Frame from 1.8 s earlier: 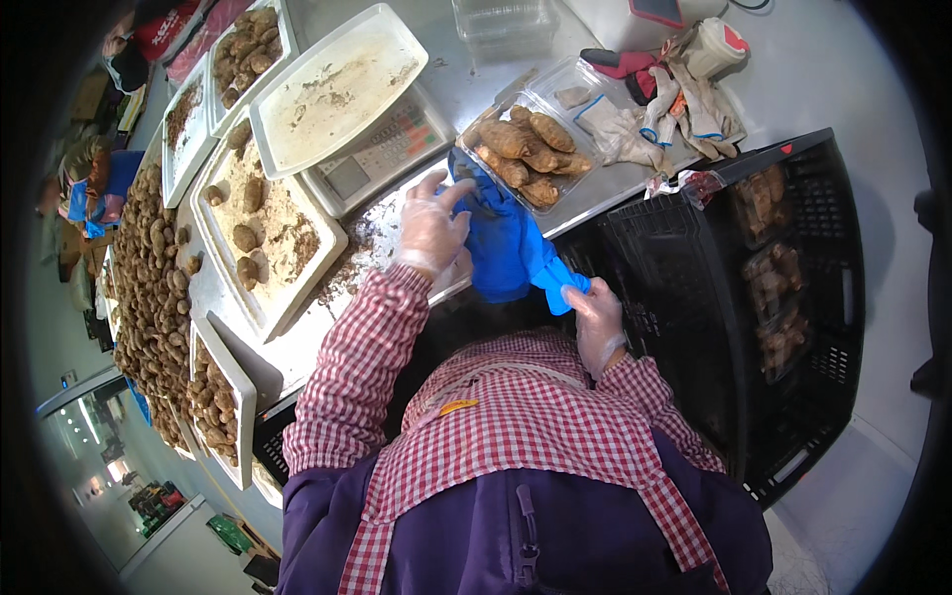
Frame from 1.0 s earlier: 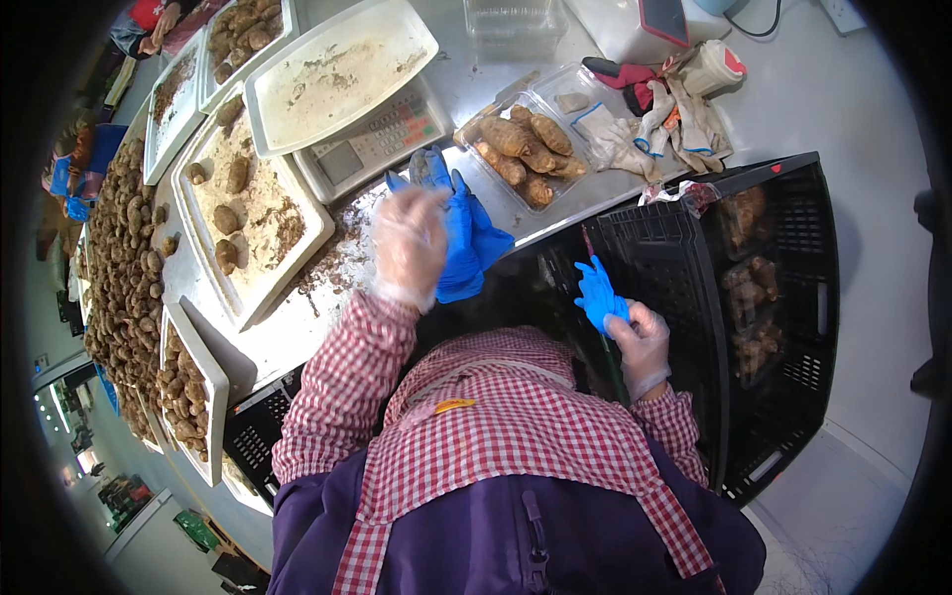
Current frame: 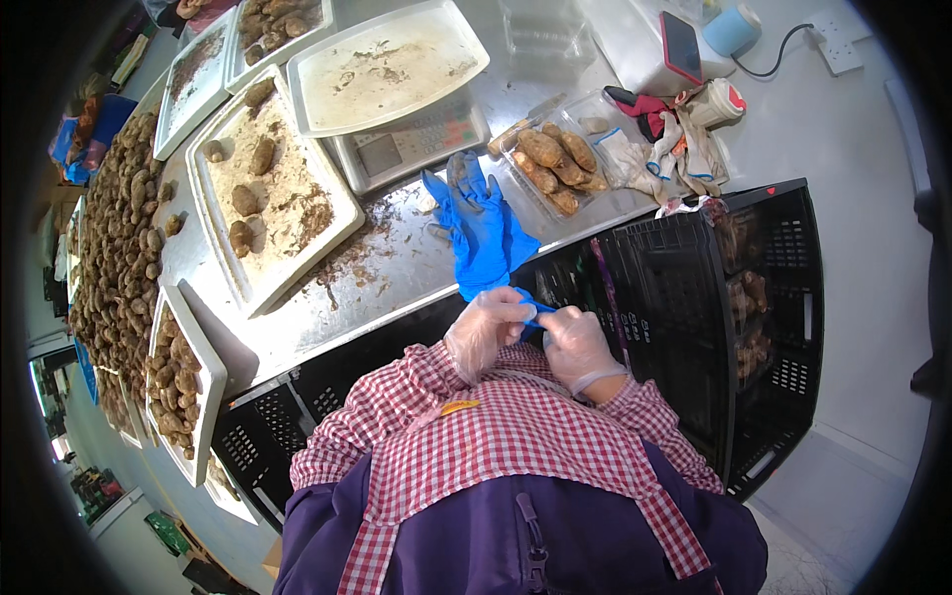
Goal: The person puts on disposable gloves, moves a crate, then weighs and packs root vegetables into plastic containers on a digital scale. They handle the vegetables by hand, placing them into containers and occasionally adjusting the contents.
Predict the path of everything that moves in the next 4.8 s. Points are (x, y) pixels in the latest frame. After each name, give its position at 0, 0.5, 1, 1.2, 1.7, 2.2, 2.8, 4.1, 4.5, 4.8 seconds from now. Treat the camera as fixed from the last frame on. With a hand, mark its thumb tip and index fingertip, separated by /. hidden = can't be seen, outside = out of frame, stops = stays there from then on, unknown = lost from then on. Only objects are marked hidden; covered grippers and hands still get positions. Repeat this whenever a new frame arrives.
clean blue disposable glove: (528, 308) (524, 328) (563, 273) (584, 246) (503, 211) (460, 154) (508, 85) outside outside outside
left hand: (533, 311)/(528, 315) (533, 314)/(529, 309) (589, 315)/(569, 319) (621, 301)/(593, 315) (586, 232)/(559, 248) (568, 210)/(538, 221) (511, 154)/(477, 149) (514, 121)/(513, 102) (475, 90)/(478, 58) (472, 52)/(453, 15)
right hand: (550, 333)/(539, 321) (530, 374)/(534, 370) (573, 317)/(565, 318) (598, 282)/(602, 290) (557, 214)/(539, 215) (446, 125)/(416, 117) (536, 24)/(515, 24) outside outside outside

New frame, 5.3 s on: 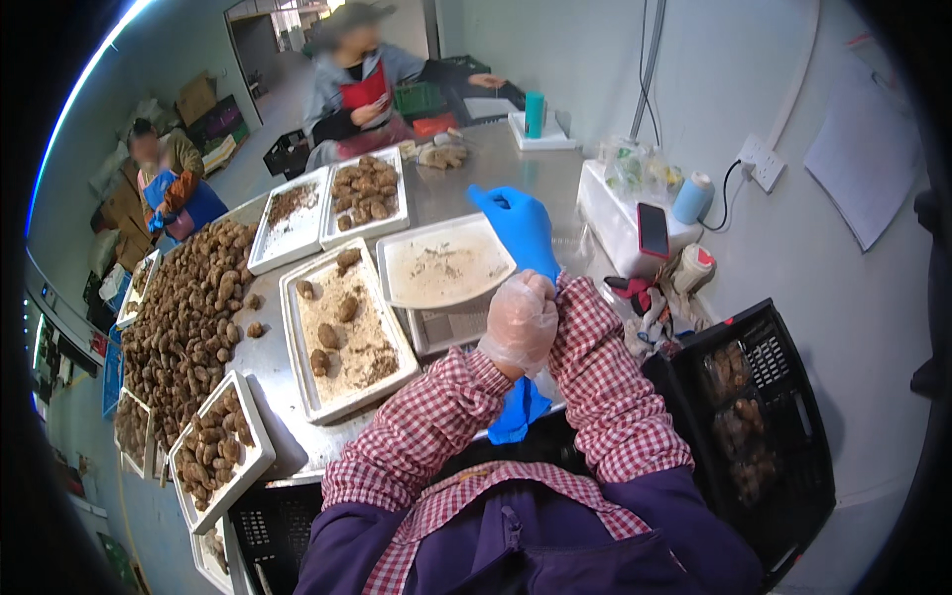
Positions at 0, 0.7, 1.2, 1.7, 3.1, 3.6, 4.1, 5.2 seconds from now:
clean blue disposable glove: (516, 414) (516, 414) (516, 414) (507, 401) (339, 397) (345, 347) (420, 354) (428, 309)
left hand: (545, 296)/(549, 293) (463, 468)/(494, 464) (498, 455)/(502, 462) (504, 437)/(503, 435) (318, 385)/(320, 389) (289, 301)/(290, 301) (403, 354)/(405, 350) (400, 354)/(400, 342)
right hand: (478, 192)/(489, 209) (548, 434)/(549, 422) (508, 407)/(512, 403) (500, 345)/(517, 330) (530, 323)/(536, 322) (468, 323)/(463, 336) (419, 316)/(407, 344) (413, 305)/(431, 305)

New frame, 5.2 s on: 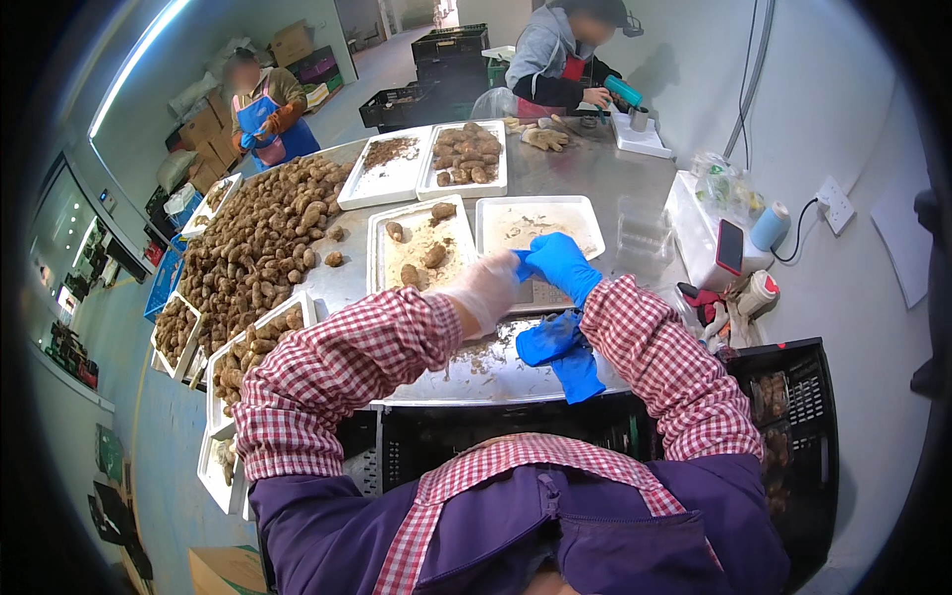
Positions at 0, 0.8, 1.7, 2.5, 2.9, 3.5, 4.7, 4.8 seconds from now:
clean blue disposable glove: (522, 266) (494, 176) (482, 160) (493, 153) (498, 153) (460, 169) (405, 249) (446, 276)
left hand: (488, 300)/(490, 290) (504, 201)/(513, 178) (498, 145)/(518, 122) (478, 113)/(513, 112) (493, 116)/(529, 126) (453, 137)/(465, 135) (287, 280)/(372, 78) (337, 296)/(456, 85)
right hand: (512, 257)/(527, 263) (509, 214)/(519, 212) (486, 230)/(488, 221) (521, 171)/(519, 173) (520, 173)/(526, 159) (473, 196)/(462, 183) (432, 267)/(416, 254) (450, 283)/(433, 271)

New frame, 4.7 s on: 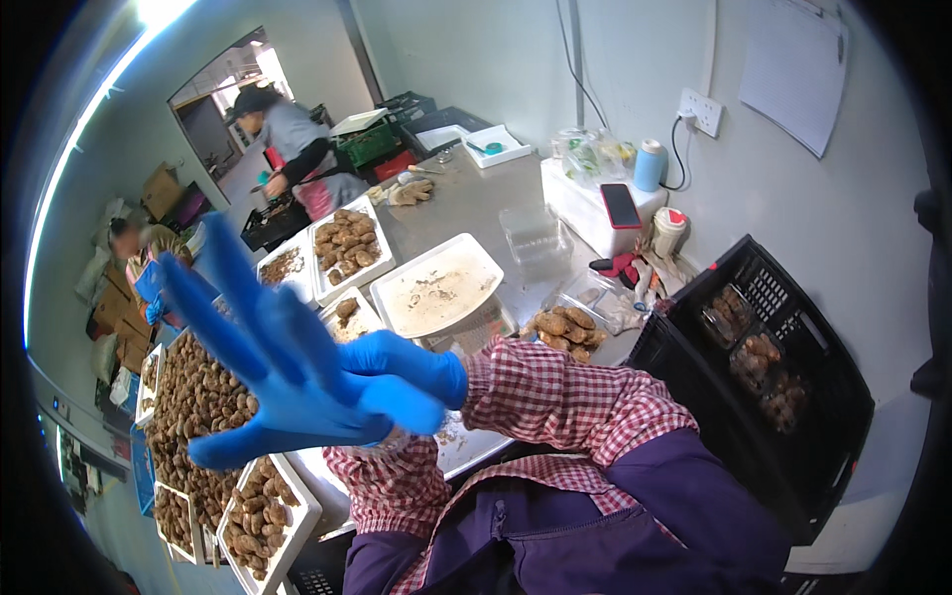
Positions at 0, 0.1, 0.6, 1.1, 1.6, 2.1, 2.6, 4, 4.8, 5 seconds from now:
clean blue disposable glove: (305, 384) (353, 389) (357, 325) hidden hidden hidden hidden hidden hidden hidden
blue glove with dirt-stained fingers: (488, 394) (488, 394) (488, 394) (488, 394) (495, 372) (488, 368) (476, 344) (408, 316) (373, 268) (387, 260)
left hand: (218, 466)/(183, 272) (256, 469)/(246, 244) (312, 283)/(315, 250) (404, 378)/(396, 344) (477, 374)/(474, 371) (482, 350)/(475, 352) (423, 337)/(413, 330) (435, 359)/(438, 348) (373, 264)/(368, 237) (395, 266)/(389, 245)
right hand: (339, 386)/(319, 381) (365, 389)/(345, 386) (402, 386)/(398, 371) (553, 404)/(557, 360) (561, 420)/(546, 392) (517, 348)/(514, 334) (471, 322)/(470, 329) (409, 305)/(404, 285) (403, 300)/(405, 276) (404, 279)/(414, 258)

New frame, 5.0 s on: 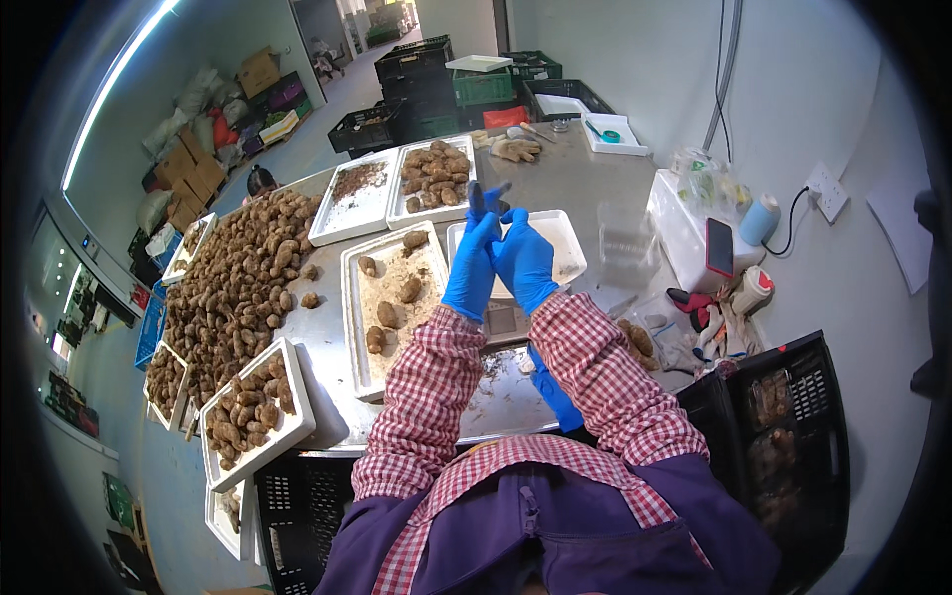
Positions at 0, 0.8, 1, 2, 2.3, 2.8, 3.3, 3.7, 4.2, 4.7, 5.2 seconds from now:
blue glove with dirt-stained fingers: (483, 213) (463, 261) (467, 234) (402, 191) (379, 207) (416, 259) (436, 249) (464, 256) hidden hidden hidden
blue glove with dirt-stained fingers: (553, 396) (553, 396) (553, 396) (553, 396) (553, 396) (553, 396) (553, 396) (553, 396) (553, 396) (585, 357) (565, 337)
left hand: (488, 221)/(487, 197) (462, 232)/(494, 236) (437, 200)/(501, 187) (339, 167)/(367, 110) (294, 170)/(294, 94) (279, 266)/(359, 110) (393, 210)/(390, 168) (436, 201)/(448, 182) (575, 426)/(575, 414) (571, 387)/(567, 386) (560, 316)/(557, 316)
right hand: (490, 237)/(508, 219) (466, 271)/(467, 269) (482, 247)/(485, 239) (434, 208)/(446, 193) (429, 231)/(425, 189) (400, 283)/(384, 274) (471, 266)/(483, 235) (487, 342)/(486, 318) (647, 399)/(628, 396) (648, 399)/(633, 400) (566, 346)/(559, 343)

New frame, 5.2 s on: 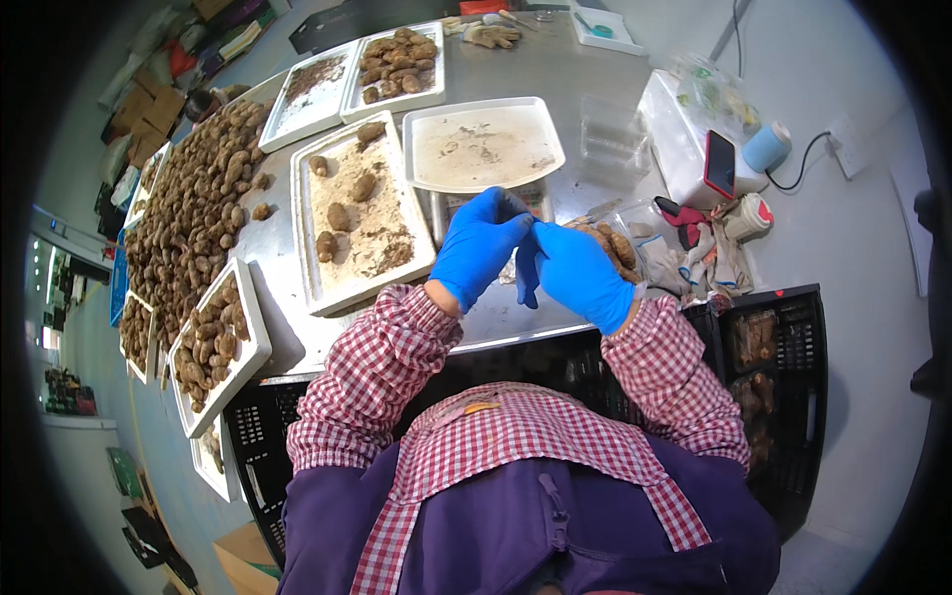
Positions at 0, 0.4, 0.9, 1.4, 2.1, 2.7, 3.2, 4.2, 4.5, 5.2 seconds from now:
blue glove with dirt-stained fingers: (525, 260) (496, 256) (484, 176) (488, 176) (512, 94) (567, 109) (544, 170) hidden hidden hidden
clear plastic clamshell container of taro roots: (610, 250) (610, 250) (610, 250) (610, 250) (610, 250) (610, 250) (610, 250) (610, 250) (606, 260) (477, 105)
left hand: (529, 218)/(526, 218) (494, 227)/(489, 222) (525, 244)/(521, 241) (535, 239)/(531, 228) (491, 143)/(475, 119) (534, 201)/(538, 182) (525, 241)/(523, 230) (570, 281)/(571, 276) (577, 227)/(581, 224) (407, 98)/(418, 83)
right hand: (535, 254)/(527, 251) (505, 303)/(495, 295) (509, 167)/(483, 162) (464, 169)/(450, 148) (574, 36)/(525, 5) (648, 70)/(582, 18) (557, 111)/(516, 116) (608, 322)/(606, 328) (618, 294)/(615, 304) (518, 110)/(524, 118)

